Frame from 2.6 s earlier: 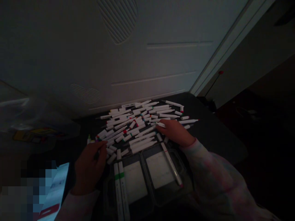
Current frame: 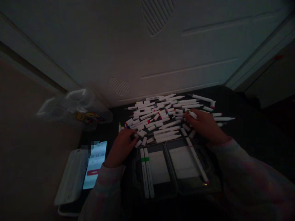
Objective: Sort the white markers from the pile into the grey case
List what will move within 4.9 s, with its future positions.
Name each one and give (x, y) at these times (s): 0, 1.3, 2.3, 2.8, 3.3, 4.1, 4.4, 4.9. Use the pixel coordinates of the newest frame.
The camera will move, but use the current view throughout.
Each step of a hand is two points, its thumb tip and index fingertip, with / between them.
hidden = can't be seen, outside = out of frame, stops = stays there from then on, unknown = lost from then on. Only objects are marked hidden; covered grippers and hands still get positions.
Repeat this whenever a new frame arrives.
white marker cap with green end: (136, 136) (132, 133) (124, 127) hidden hidden hidden hidden hidden
white marker cap with teal end: (144, 141) (144, 141) (144, 141) (144, 141) (144, 141) (143, 139) (142, 138) (140, 134)
left hand: (136, 138)/(137, 133) (137, 134)/(136, 127) (122, 127)/(124, 121) (138, 135)/(141, 128) (137, 137)/(142, 132) (143, 140)/(142, 139) (143, 138)/(142, 138) (139, 138)/(139, 133)

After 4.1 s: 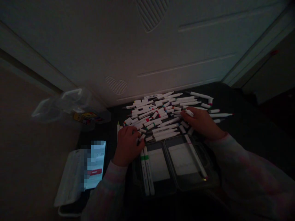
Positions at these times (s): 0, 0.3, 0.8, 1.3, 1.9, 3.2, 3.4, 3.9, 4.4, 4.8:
white marker cap with teal end: (142, 138) (141, 137) (138, 133) (138, 132) (143, 135) stops
left hand: (142, 139)/(141, 138) (142, 137)/(141, 136) (138, 137)/(137, 132) (138, 135)/(137, 131) (142, 137)/(141, 133) (132, 139)/(137, 136) (133, 138)/(136, 135) (134, 137)/(134, 133) (114, 130)/(114, 128) (123, 130)/(122, 130)

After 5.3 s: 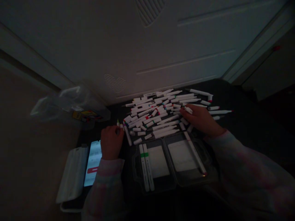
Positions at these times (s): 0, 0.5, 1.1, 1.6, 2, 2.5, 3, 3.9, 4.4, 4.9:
white marker cap with yellow end: (122, 126) (122, 126) (122, 128) (119, 123) (118, 122) (115, 124) (122, 125) (119, 126) stops
left hand: (122, 128)/(121, 131) (123, 129)/(121, 132) (126, 129)/(122, 133) (121, 126)/(119, 127) (119, 124)/(119, 121) (117, 127)/(115, 124) (123, 127)/(120, 123) (121, 129)/(119, 123) (118, 131)/(121, 125) (117, 131)/(121, 126)

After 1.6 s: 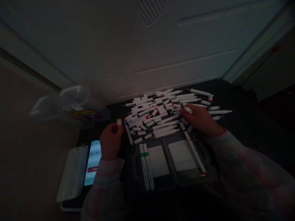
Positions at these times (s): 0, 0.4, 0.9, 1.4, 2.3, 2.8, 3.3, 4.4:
left hand: (121, 125)/(119, 126) (119, 124)/(119, 121) (118, 127)/(116, 124) (123, 127)/(121, 123) (121, 128)/(119, 123) (118, 130)/(121, 125) (117, 130)/(121, 125) (120, 129)/(119, 126)

